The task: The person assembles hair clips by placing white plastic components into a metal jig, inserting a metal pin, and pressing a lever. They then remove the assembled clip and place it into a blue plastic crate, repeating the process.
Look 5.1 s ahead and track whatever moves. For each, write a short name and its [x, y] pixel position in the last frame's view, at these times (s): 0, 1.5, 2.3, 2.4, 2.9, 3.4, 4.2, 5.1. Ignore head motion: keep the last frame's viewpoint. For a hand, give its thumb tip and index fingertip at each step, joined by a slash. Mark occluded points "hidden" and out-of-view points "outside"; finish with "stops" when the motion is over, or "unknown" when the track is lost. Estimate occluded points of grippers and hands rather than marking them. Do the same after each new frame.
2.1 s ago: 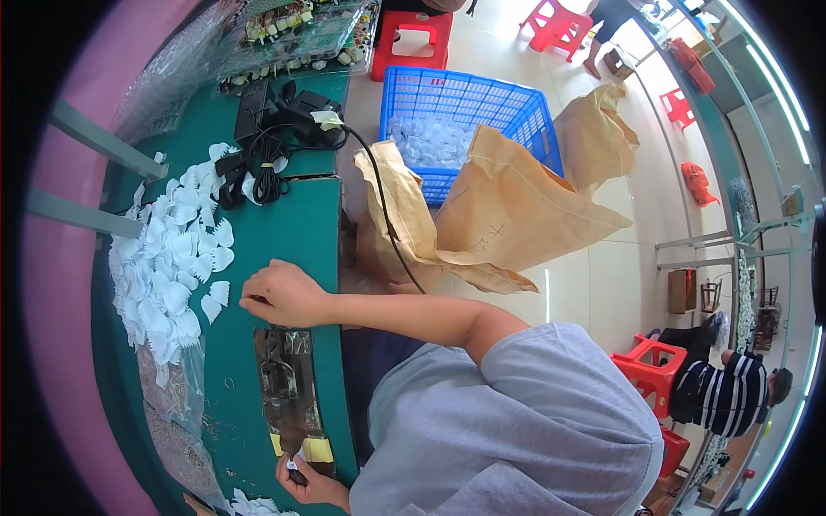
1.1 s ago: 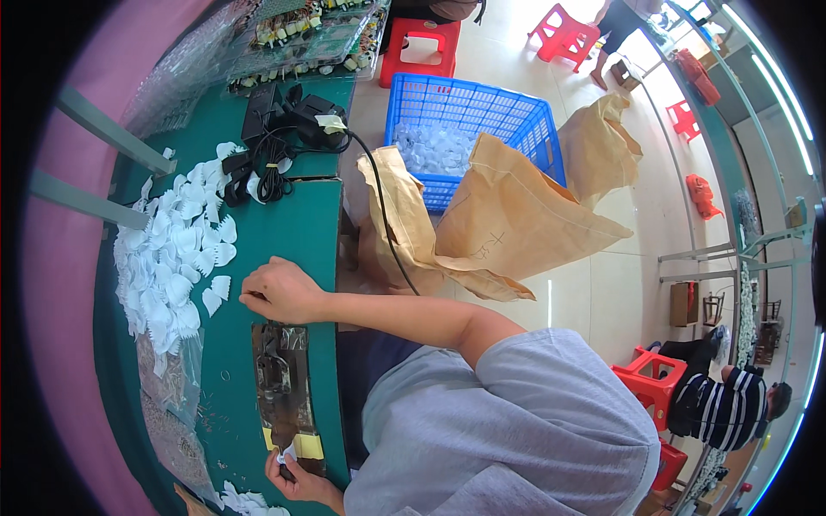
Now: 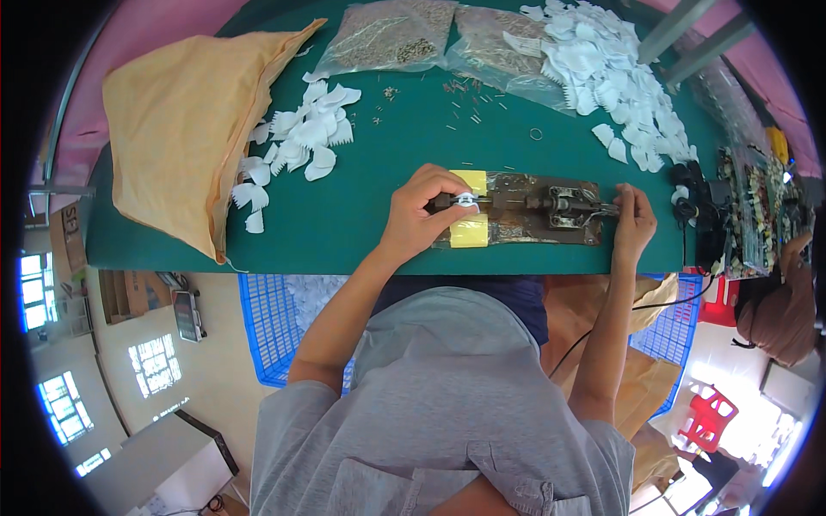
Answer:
white toothed clip half: hidden [330, 222] [452, 223] [457, 223] [462, 215] [460, 216] [464, 215] [468, 215]
white toothed clip half: [617, 151] [617, 151] [617, 151] [617, 151] [617, 151] [617, 151] [594, 134] [469, 192]
left hand: [471, 209]/[465, 196] [312, 229]/[308, 215] [453, 233]/[446, 183] [455, 232]/[451, 182] [462, 227]/[458, 178] [455, 228]/[451, 185] [460, 225]/[454, 182] [465, 224]/[449, 199]
right hand: [626, 185]/[618, 186] [635, 190]/[626, 187] [472, 229]/[471, 218] [474, 228]/[473, 220] [478, 219]/[474, 205] [618, 155]/[620, 143] [587, 146]/[586, 128] [489, 192]/[481, 182]

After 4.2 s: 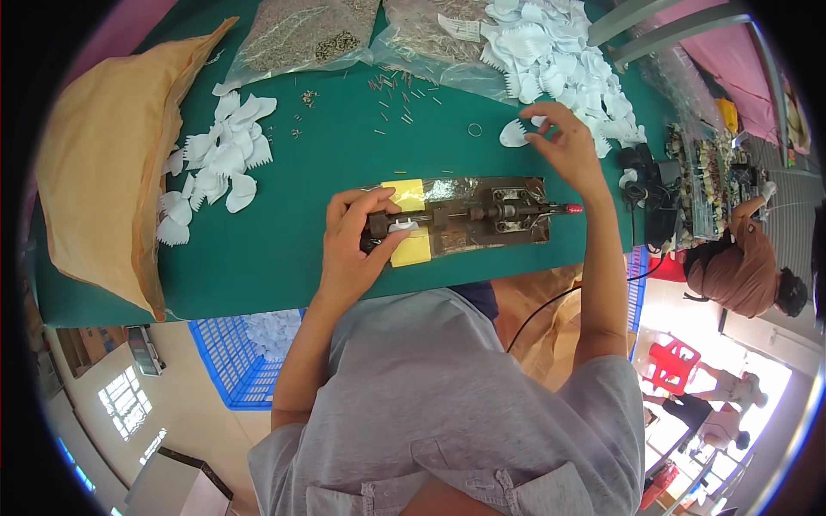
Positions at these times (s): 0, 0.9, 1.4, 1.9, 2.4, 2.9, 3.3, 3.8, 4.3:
white toothed clip half: [539, 123] [402, 202] [394, 210] [393, 214] [392, 213] [402, 214] stops
thin metal pin: hidden [400, 171] [400, 171] [400, 171] [400, 171] [404, 173] [419, 175] [420, 216] [420, 215]
left hand: [400, 235]/[390, 192] [405, 235]/[386, 212] [401, 233]/[386, 197] [404, 237]/[387, 197] stops
right hand: [532, 134]/[530, 115] [429, 199]/[419, 189] [413, 211]/[410, 205] [407, 215]/[404, 210] [405, 210]/[406, 206] [414, 169]/[418, 166] [426, 195]/[428, 186] [432, 222]/[429, 215] [430, 222]/[429, 211]

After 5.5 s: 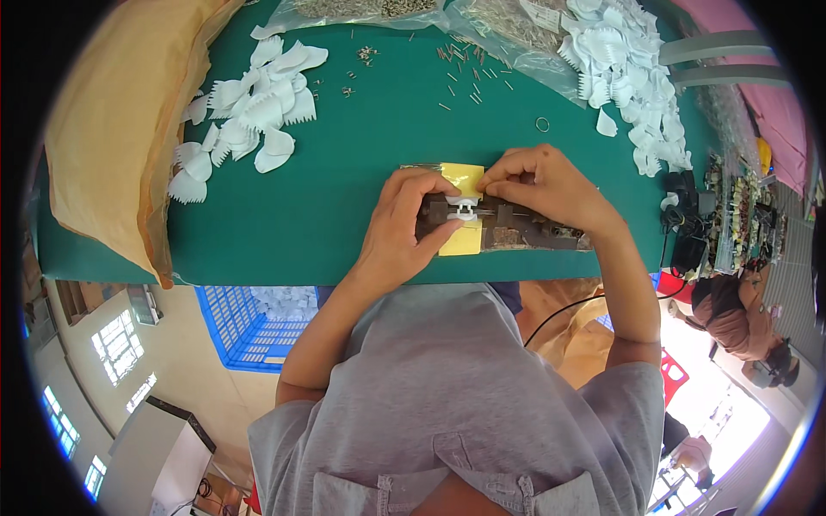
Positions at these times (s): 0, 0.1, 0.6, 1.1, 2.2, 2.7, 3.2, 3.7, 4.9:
left hand: [449, 222]/[444, 188] [455, 224]/[448, 190] [456, 223]/[445, 185] [456, 221]/[457, 198] [459, 225]/[456, 198] [466, 223]/[464, 197] stops
right hand: [493, 187]/[484, 186] [489, 184]/[482, 185] [501, 213]/[500, 206] [499, 213]/[502, 202] [476, 191]/[479, 189] [365, 92]/[355, 85] [406, 99]/[409, 95] [425, 72]/[416, 66] [397, 99]/[384, 92]

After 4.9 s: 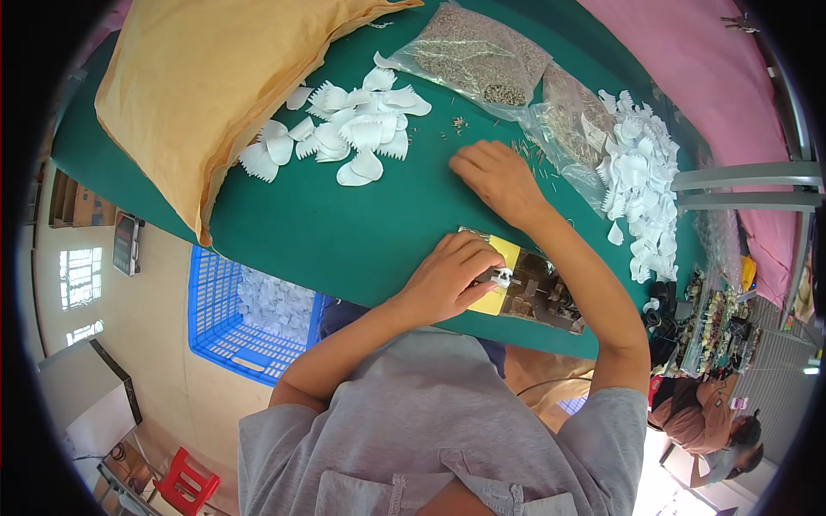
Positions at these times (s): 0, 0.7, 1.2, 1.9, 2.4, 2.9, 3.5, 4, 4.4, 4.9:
red-handled jig lever: hidden hidden [609, 316] [609, 316] [609, 316] [609, 316] [630, 326] [603, 315] stops
white toothed clip half: [499, 281] [498, 281] [496, 282] [496, 281] [495, 281] [492, 278] [491, 278] [438, 308] hidden hidden
white toothed clip half: [503, 272] [501, 272] [498, 272] [496, 270] [496, 269] [495, 268] [494, 270] [437, 296] hidden hidden
white toothed clip half: [366, 165] [366, 165] [366, 165] [366, 165] [366, 165] [366, 165] [366, 165] [366, 165] [366, 165] [380, 176]
small metal spring: hidden [473, 185] [504, 271] [500, 274] [497, 274] hidden hidden hidden hidden hidden
left hand: [492, 288]/[497, 267] [492, 287]/[495, 265] [490, 287]/[494, 267] [488, 286]/[493, 265] [487, 286]/[492, 267] [498, 286]/[492, 267] [496, 284]/[489, 269] [448, 315]/[435, 291] [352, 204]/[350, 176] [375, 190]/[404, 161]
right hand: [467, 170]/[461, 161] [480, 193]/[482, 190] [512, 277]/[512, 272] [507, 279]/[510, 273] [504, 277]/[511, 259] [534, 265]/[540, 250] [660, 307]/[636, 302] [623, 301]/[612, 296] stops

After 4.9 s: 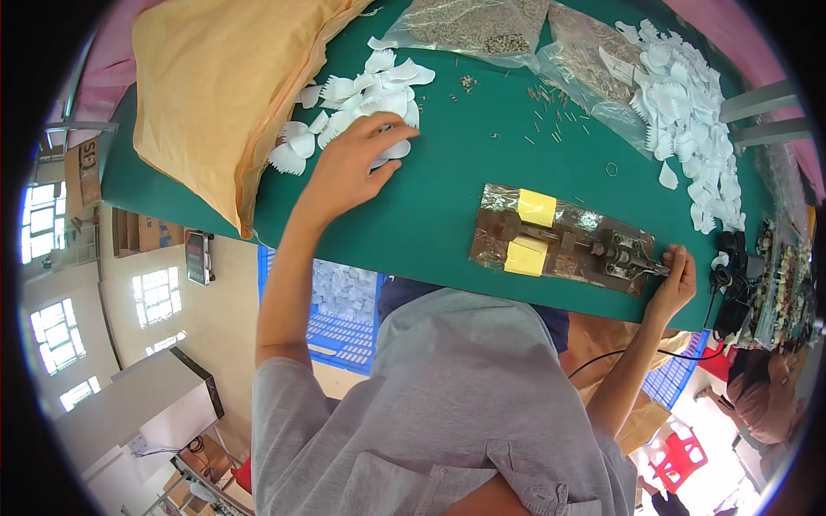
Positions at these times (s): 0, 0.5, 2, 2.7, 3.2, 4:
white toothed clip half: [395, 148] [427, 169] [528, 237] stops
white toothed clip half: [667, 177] [667, 177] [531, 222] stops
thin metal pin: hidden hidden [528, 139] [528, 139] [524, 141] [544, 226]
left hand: [395, 162]/[415, 129] [417, 171]/[415, 161] [511, 240]/[525, 197] [514, 240]/[526, 198] [518, 240]/[526, 200] [520, 246]/[525, 201]
right hand: [682, 250]/[671, 246] [675, 204]/[680, 201] [550, 234]/[547, 206] [548, 224]/[549, 219] [529, 139]/[536, 135] [548, 235]/[553, 229]

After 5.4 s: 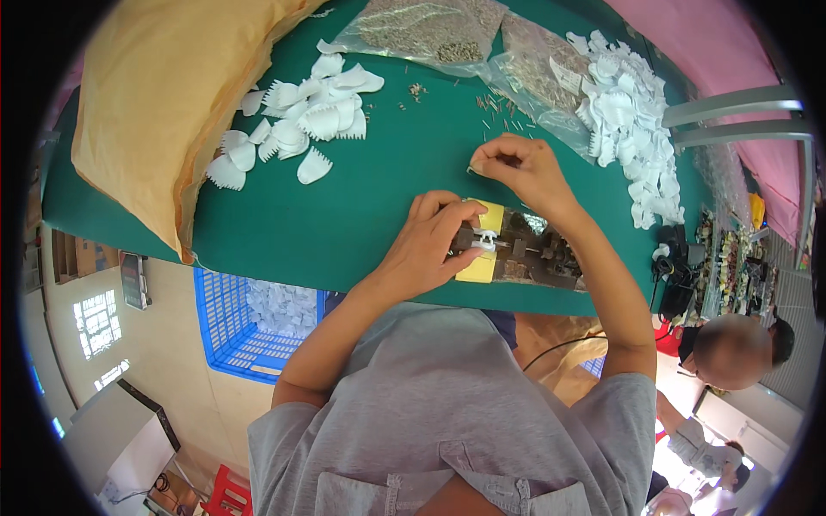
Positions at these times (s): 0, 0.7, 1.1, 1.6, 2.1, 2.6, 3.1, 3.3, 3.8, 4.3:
red-handled jig lever: [614, 267] [614, 267] [614, 267] [620, 268] [626, 269] [632, 270] [615, 269] stops
white toothed clip half: [484, 245] [482, 245] [481, 245] [482, 243] [475, 239] [474, 241] [480, 244] [324, 305] hidden hidden
white toothed clip half: [487, 233] [480, 232] [480, 231] [478, 229] [477, 230] [476, 233] [482, 234] [322, 295] hidden hidden
white toothed clip half: [314, 166] [314, 166] [314, 166] [314, 166] [314, 166] [314, 166] [314, 166] [314, 166] [293, 212] [337, 251]
small metal spring: [471, 169] [487, 237] [487, 237] [484, 236] hidden hidden hidden hidden hidden hidden
left hand: [472, 254]/[477, 213] [471, 251]/[476, 208] [473, 252]/[489, 199] [480, 251]/[481, 216] [480, 248]/[476, 231] [480, 247]/[475, 232] [478, 253]/[469, 236] [346, 302]/[334, 274] [279, 170]/[285, 154] [305, 226]/[304, 218]
right hand: [481, 171]/[482, 168] [499, 240]/[499, 235] [497, 242]/[500, 239] [489, 241]/[495, 214] [509, 227]/[509, 210] [649, 245]/[632, 261] [643, 247]/[627, 246] [637, 245]/[623, 244] [623, 216]/[619, 212] [633, 215]/[635, 207]

